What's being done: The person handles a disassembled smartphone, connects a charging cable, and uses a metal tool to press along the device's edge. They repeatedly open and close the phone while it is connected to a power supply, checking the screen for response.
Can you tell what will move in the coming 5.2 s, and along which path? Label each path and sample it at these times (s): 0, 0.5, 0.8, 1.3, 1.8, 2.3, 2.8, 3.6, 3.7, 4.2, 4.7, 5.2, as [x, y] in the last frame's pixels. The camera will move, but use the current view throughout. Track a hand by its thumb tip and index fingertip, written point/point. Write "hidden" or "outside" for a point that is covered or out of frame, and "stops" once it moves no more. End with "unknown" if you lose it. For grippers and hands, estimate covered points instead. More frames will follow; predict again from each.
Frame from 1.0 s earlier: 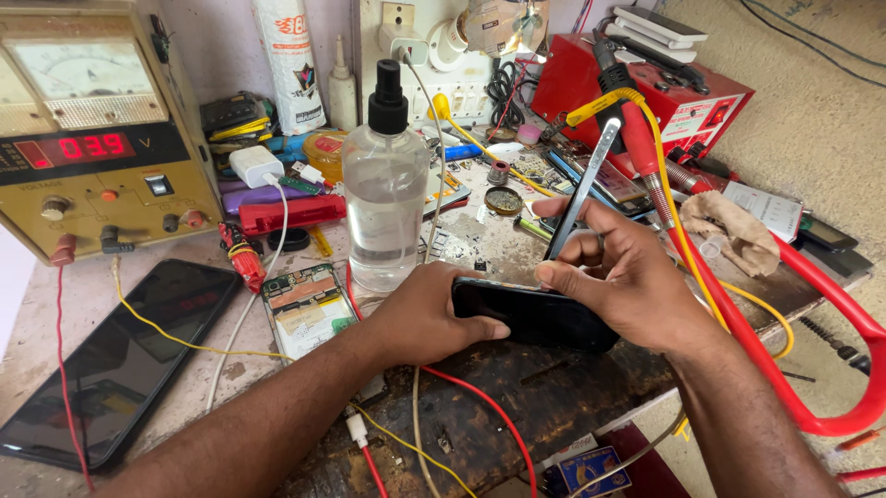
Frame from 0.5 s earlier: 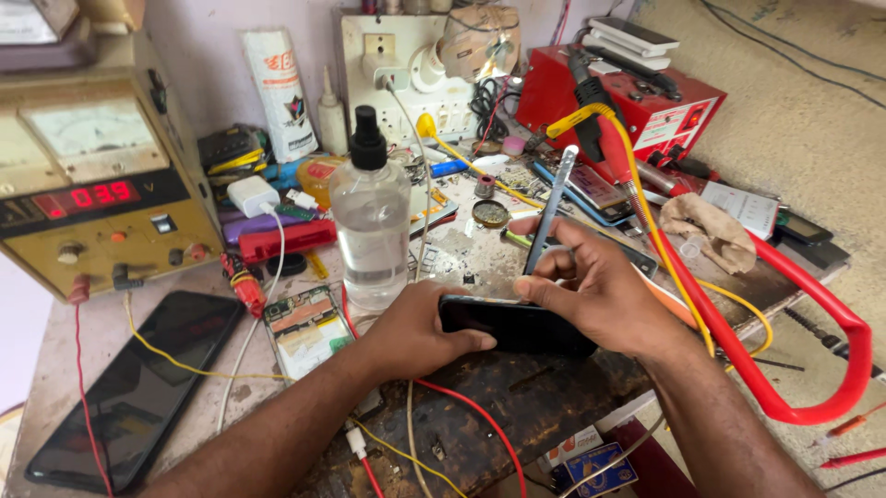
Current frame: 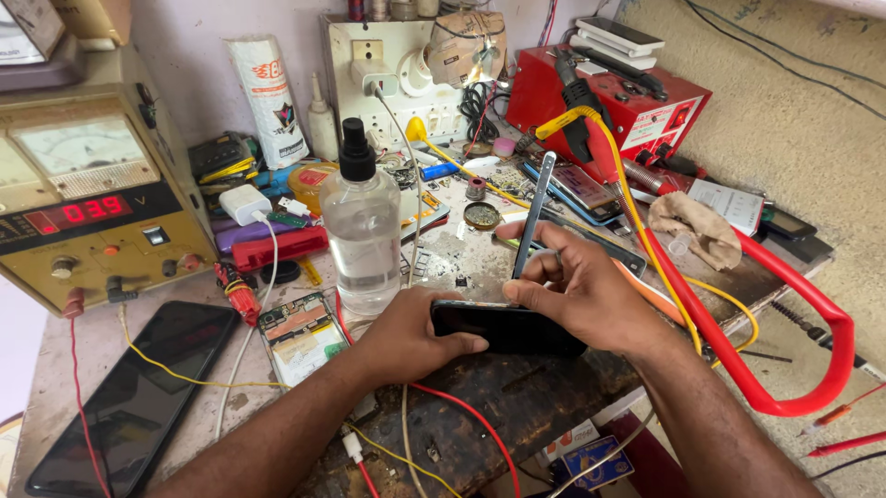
metal tweezers: [532, 224] [555, 214] [637, 254] [654, 252] [647, 261] [629, 268] [679, 268] [654, 313] [636, 318] [630, 318] [635, 317] [622, 333]
right hand: [509, 295]/[499, 236] [530, 280]/[525, 224] [607, 280]/[603, 249] [631, 272]/[615, 256] [618, 280]/[611, 270] [631, 268]/[618, 256] [657, 275]/[658, 252] [629, 317]/[631, 310] [623, 321]/[629, 316] [620, 322]/[624, 315] [625, 317]/[628, 307] [597, 343]/[604, 333]

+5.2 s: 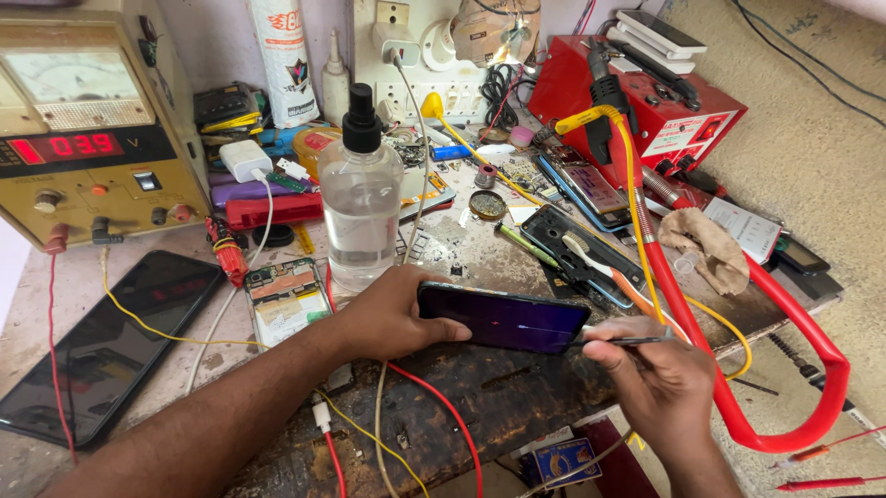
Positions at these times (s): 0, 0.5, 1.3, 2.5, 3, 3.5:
black smartphone with open back: [503, 318] [504, 319] [506, 323] [500, 344] stops
metal tweezers: [617, 342] [690, 317] hidden [591, 303] stops
right hand: [589, 346]/[598, 337] [676, 318]/[670, 309] [595, 323]/[585, 291] [614, 324]/[597, 313] unknown

